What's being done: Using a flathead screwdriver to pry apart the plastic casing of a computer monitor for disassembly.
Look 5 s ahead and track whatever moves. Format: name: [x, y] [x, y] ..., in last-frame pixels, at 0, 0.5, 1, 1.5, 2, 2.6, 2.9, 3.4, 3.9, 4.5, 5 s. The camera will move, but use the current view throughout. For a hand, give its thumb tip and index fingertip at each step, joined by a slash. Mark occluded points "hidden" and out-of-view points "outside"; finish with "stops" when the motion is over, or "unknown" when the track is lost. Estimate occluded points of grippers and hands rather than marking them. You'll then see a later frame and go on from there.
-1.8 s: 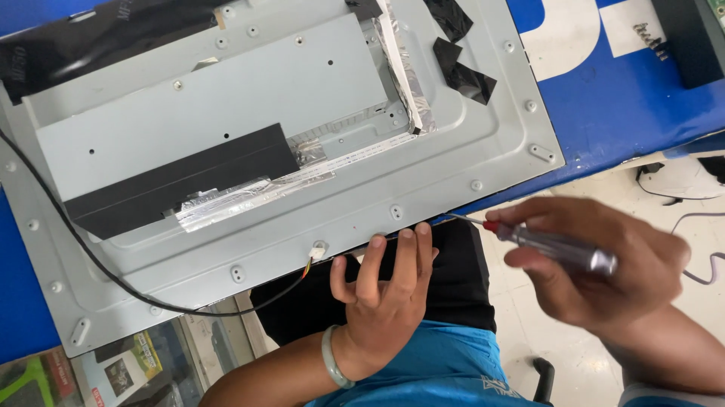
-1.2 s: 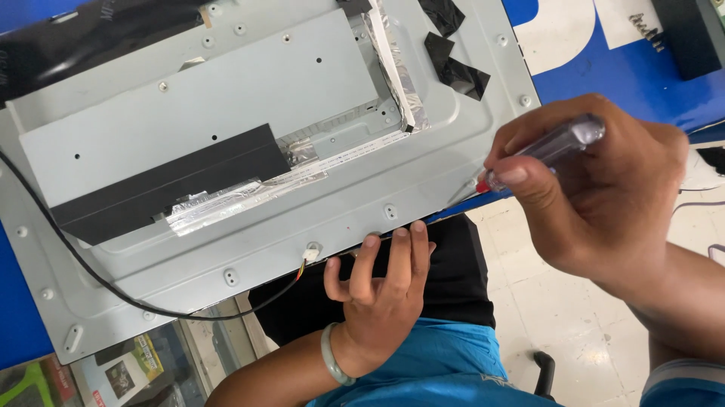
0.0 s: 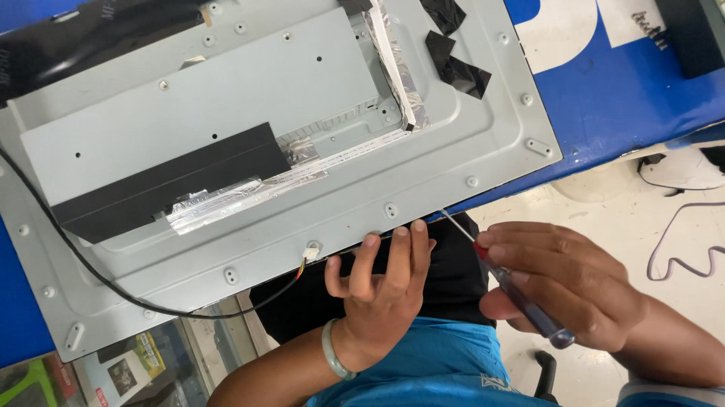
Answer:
flathead screwdriver with clear handle and red collar: [504, 279] [466, 273] [465, 272] [468, 260] [475, 251] [490, 256] [486, 251] [490, 250] [489, 252] [528, 334] [599, 238]
monitor panel with grey metal back: [247, 138] [246, 138] [249, 139] [255, 140] [254, 136] [271, 142] [273, 140] [278, 140] [273, 137] [276, 132] [259, 138]
black cable with white connector: [82, 260] [82, 260] [82, 260] [82, 260] [82, 260] [87, 275] [77, 283] outside [15, 281] stops
left hand: [430, 241]/[416, 222] [437, 247]/[415, 223] [431, 241]/[414, 220] [435, 243]/[415, 222] [432, 245]/[414, 221] [365, 281]/[354, 256] [358, 285]/[337, 259] [169, 363]/[120, 361] [308, 280]/[286, 267] [286, 261]/[291, 270] [280, 264]/[291, 271]
right hand: [486, 316]/[514, 277] [450, 296]/[474, 299] [450, 283]/[467, 284] [454, 267]/[477, 269] [461, 265]/[480, 234] [475, 252]/[485, 237] [476, 247]/[483, 239] [474, 250]/[485, 235] [475, 252]/[487, 245] [522, 345]/[522, 317] [588, 259]/[587, 216]

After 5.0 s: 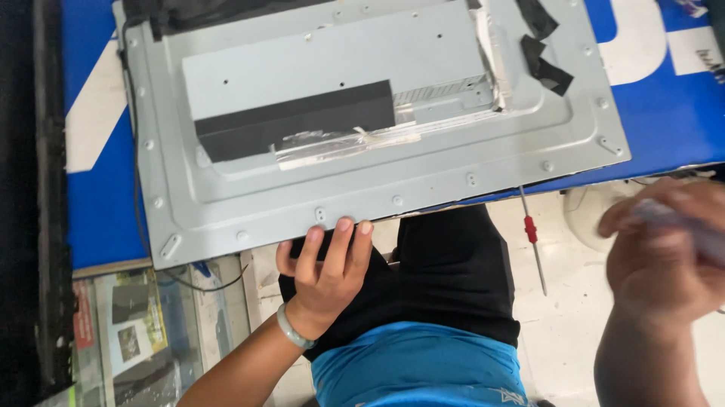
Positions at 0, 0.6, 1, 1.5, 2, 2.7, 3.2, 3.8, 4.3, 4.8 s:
flathead screwdriver with clear handle and red collar: [668, 224] [552, 278] [536, 284] [541, 274] [551, 253] [548, 236] [546, 237] [521, 292] [429, 301] [429, 299]
left hand: [347, 224]/[366, 223] [371, 226]/[366, 222] [377, 227]/[361, 220] [378, 226]/[363, 220] [396, 246]/[369, 226] [529, 211]/[548, 215] [542, 217]/[558, 231] [494, 262]/[504, 247] [408, 281]/[418, 279] [365, 290]/[373, 254]
right hand: [655, 243]/[658, 203] [567, 293]/[564, 255] [535, 337]/[558, 308] [544, 309]/[559, 295] [547, 244]/[553, 255] [545, 255]/[552, 253] [542, 244]/[553, 252] [517, 294]/[516, 297] [426, 313]/[440, 297] [436, 322]/[428, 294]

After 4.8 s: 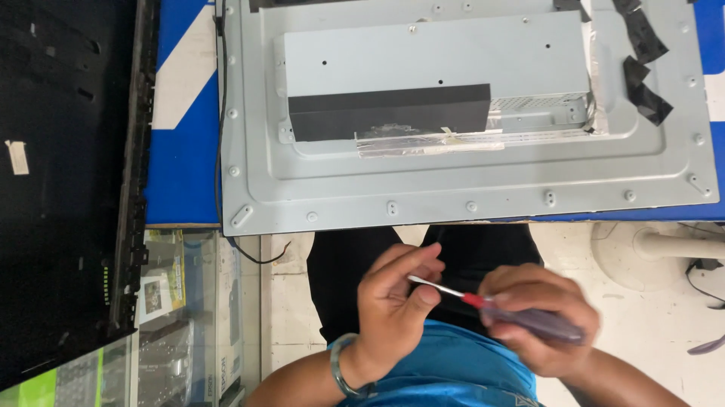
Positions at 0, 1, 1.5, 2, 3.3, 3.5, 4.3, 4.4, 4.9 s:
flathead screwdriver with clear handle and red collar: [496, 308] [484, 215] [430, 210] [451, 265] [453, 285] [432, 293] [437, 286] [443, 284] [543, 233]
left hand: [430, 287]/[435, 253] [383, 229]/[385, 231] [376, 232]/[385, 230] [383, 236]/[387, 231] [386, 235]/[386, 229] [391, 234]/[386, 229] [368, 245]/[345, 237] [349, 240]/[325, 232] [290, 233]/[277, 228]
right hand: [502, 331]/[496, 303] [459, 217]/[482, 207] [399, 222]/[437, 217] [414, 281]/[435, 243] [430, 304]/[451, 271] [409, 308]/[431, 294] [422, 290]/[432, 290] [427, 291]/[438, 287] [549, 246]/[540, 227]

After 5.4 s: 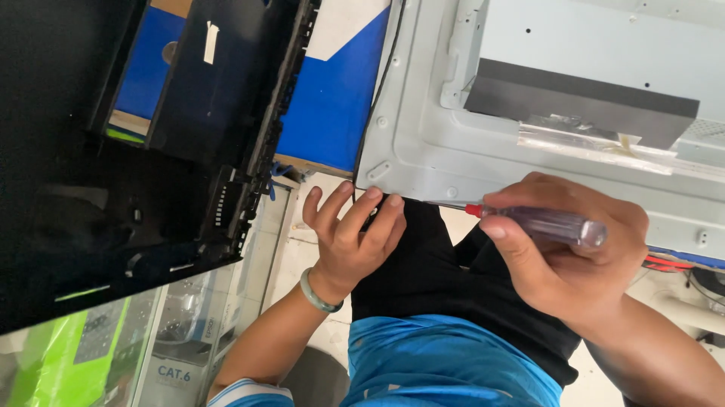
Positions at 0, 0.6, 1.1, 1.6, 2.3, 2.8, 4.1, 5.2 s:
flathead screwdriver with clear handle and red collar: [510, 217] [478, 160] [465, 271] [503, 235] [460, 249] [463, 156] [445, 283] [515, 225]
right hand: [486, 220]/[497, 205] [440, 171]/[455, 178] [431, 272]/[449, 241] [480, 239]/[488, 217] [423, 257]/[447, 223] [432, 149]/[447, 174] [419, 300]/[442, 268] [497, 238]/[508, 212]

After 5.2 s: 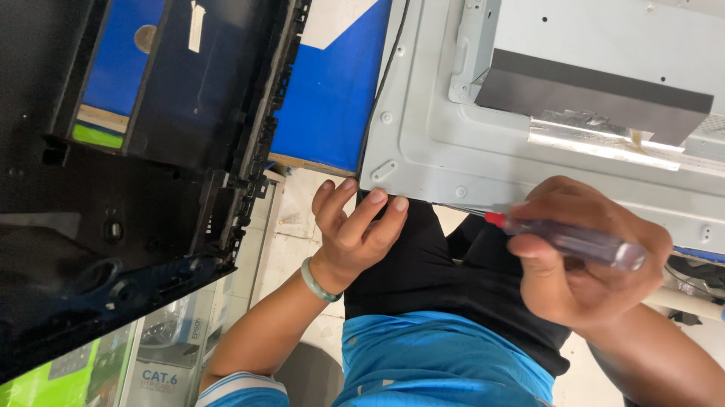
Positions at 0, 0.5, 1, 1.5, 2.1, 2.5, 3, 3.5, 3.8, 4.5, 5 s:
flathead screwdriver with clear handle and red collar: [532, 230] [494, 258] [464, 289] [462, 264] [465, 245] [476, 267] [611, 317] [642, 312] [661, 325] [690, 327] [724, 327]
monitor panel with grey metal back: [607, 93] [608, 94] [617, 93] [610, 89] [613, 95] [618, 99] [707, 115] outside outside outside [722, 115]
left hand: [394, 199]/[405, 200] [395, 200]/[404, 200] [399, 197]/[408, 198] [394, 196]/[391, 192] [388, 199]/[361, 175] [383, 199]/[363, 166] [447, 235]/[438, 221] [528, 215]/[539, 204] [496, 217]/[507, 200] [465, 214]/[469, 198] [460, 212]/[467, 194]
right hand: [516, 245]/[523, 215] [457, 269]/[469, 234] [441, 298]/[462, 284] [447, 264]/[458, 262] [452, 245]/[462, 242] [468, 275]/[480, 264] [613, 330]/[634, 319] [637, 313]/[651, 299] [658, 324]/[669, 310] [690, 330]/[697, 311] [720, 320]/[718, 307]

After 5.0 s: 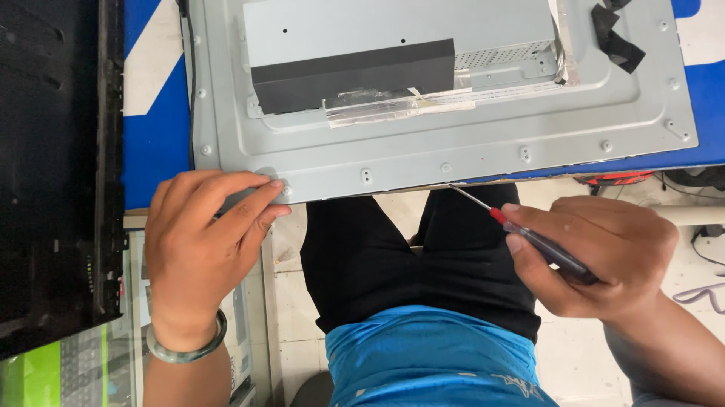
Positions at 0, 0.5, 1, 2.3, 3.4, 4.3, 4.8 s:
flathead screwdriver with clear handle and red collar: [521, 231] [526, 218] [480, 243] [462, 222] outside [662, 165] outside
monitor panel with grey metal back: [424, 57] [423, 57] [423, 59] [445, 72] [468, 69] [490, 77] [498, 81]
left hand: [289, 204]/[280, 188] [289, 204]/[280, 189] [297, 203]/[291, 195] [427, 185]/[441, 156] [491, 182]/[511, 135] unknown
right hand: [515, 226]/[513, 215] [514, 215]/[509, 199] [481, 252]/[472, 241] [452, 221]/[451, 226] [715, 160]/outside [635, 182]/[640, 166] [708, 198]/outside

